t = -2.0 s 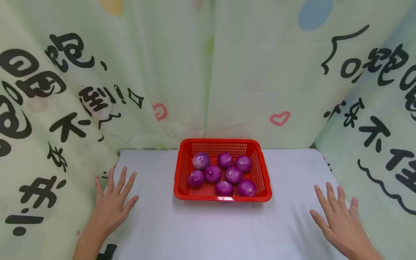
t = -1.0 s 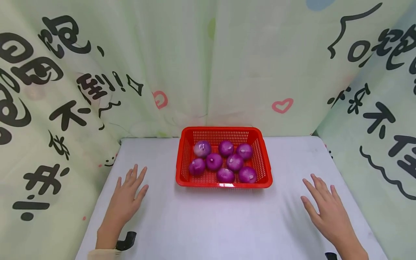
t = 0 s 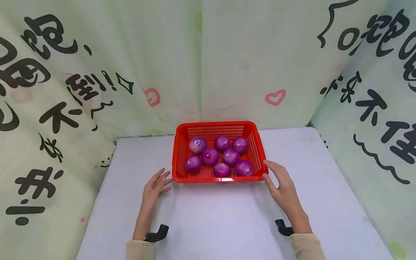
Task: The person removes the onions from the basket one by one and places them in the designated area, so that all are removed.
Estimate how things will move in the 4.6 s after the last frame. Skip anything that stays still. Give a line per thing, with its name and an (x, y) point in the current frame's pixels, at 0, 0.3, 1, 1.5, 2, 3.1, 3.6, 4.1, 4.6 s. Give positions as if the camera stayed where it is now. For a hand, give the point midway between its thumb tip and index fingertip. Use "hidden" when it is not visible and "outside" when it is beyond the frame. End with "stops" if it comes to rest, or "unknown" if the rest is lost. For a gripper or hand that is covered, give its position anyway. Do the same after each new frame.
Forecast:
purple onion: (231, 156) (231, 156) (231, 156) (231, 156) (231, 156) (231, 156) (233, 154) (243, 148) (263, 146)
left hand: (172, 171) (178, 170) (181, 168) stops
right hand: (267, 168) (252, 164) (241, 157) (239, 156) (237, 155) (234, 154) (236, 152) (248, 147) (270, 144)

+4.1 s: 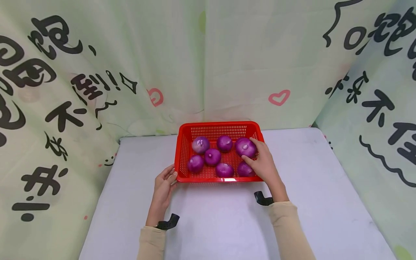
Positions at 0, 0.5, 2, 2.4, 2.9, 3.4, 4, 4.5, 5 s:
purple onion: (246, 148) (266, 146) (295, 172) (295, 172) (292, 170) (288, 170) stops
right hand: (251, 147) (273, 145) (303, 169) (304, 167) (304, 168) (301, 163) (278, 159) (244, 162) (229, 165)

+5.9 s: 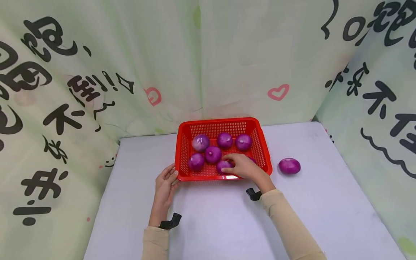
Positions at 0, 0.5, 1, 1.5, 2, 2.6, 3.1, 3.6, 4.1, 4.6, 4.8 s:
purple onion: (225, 168) (225, 168) (225, 167) (226, 164) (227, 159) (230, 151) (236, 146) (252, 150) (280, 159) (302, 168) (310, 172)
right hand: (226, 164) (227, 165) (227, 164) (228, 161) (230, 155) (235, 147) (242, 143) (260, 148) (290, 157) (312, 167) (320, 170)

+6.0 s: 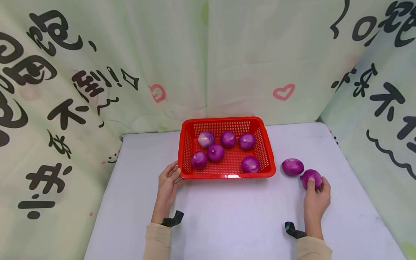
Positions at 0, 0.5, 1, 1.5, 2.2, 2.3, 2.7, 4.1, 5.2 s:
right hand: (322, 176) (323, 173) (323, 172) (322, 170) (297, 162) (291, 161) (276, 159) (249, 165) (244, 161)

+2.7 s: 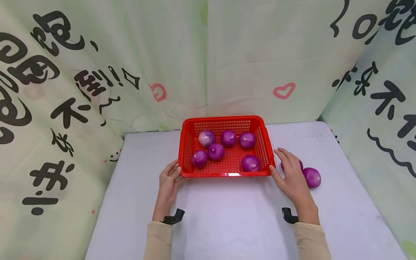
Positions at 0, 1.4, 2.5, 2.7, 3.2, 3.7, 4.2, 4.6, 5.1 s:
purple onion: (250, 163) (249, 164) (245, 162) (246, 158) (254, 153) (268, 158) (283, 164) (292, 173) (293, 182)
right hand: (276, 158) (250, 164) (244, 160) (246, 156) (257, 154) (273, 156) (290, 164) (301, 172) (300, 180)

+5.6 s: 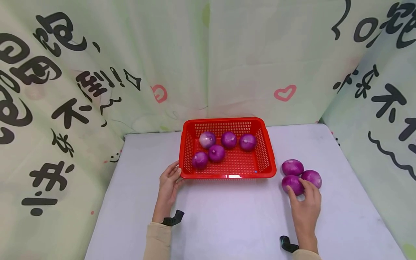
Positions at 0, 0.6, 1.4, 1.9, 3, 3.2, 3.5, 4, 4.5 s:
right hand: (297, 182) (296, 181) (298, 180) (297, 176) (238, 160) (229, 161) (217, 159) (205, 158) (202, 158)

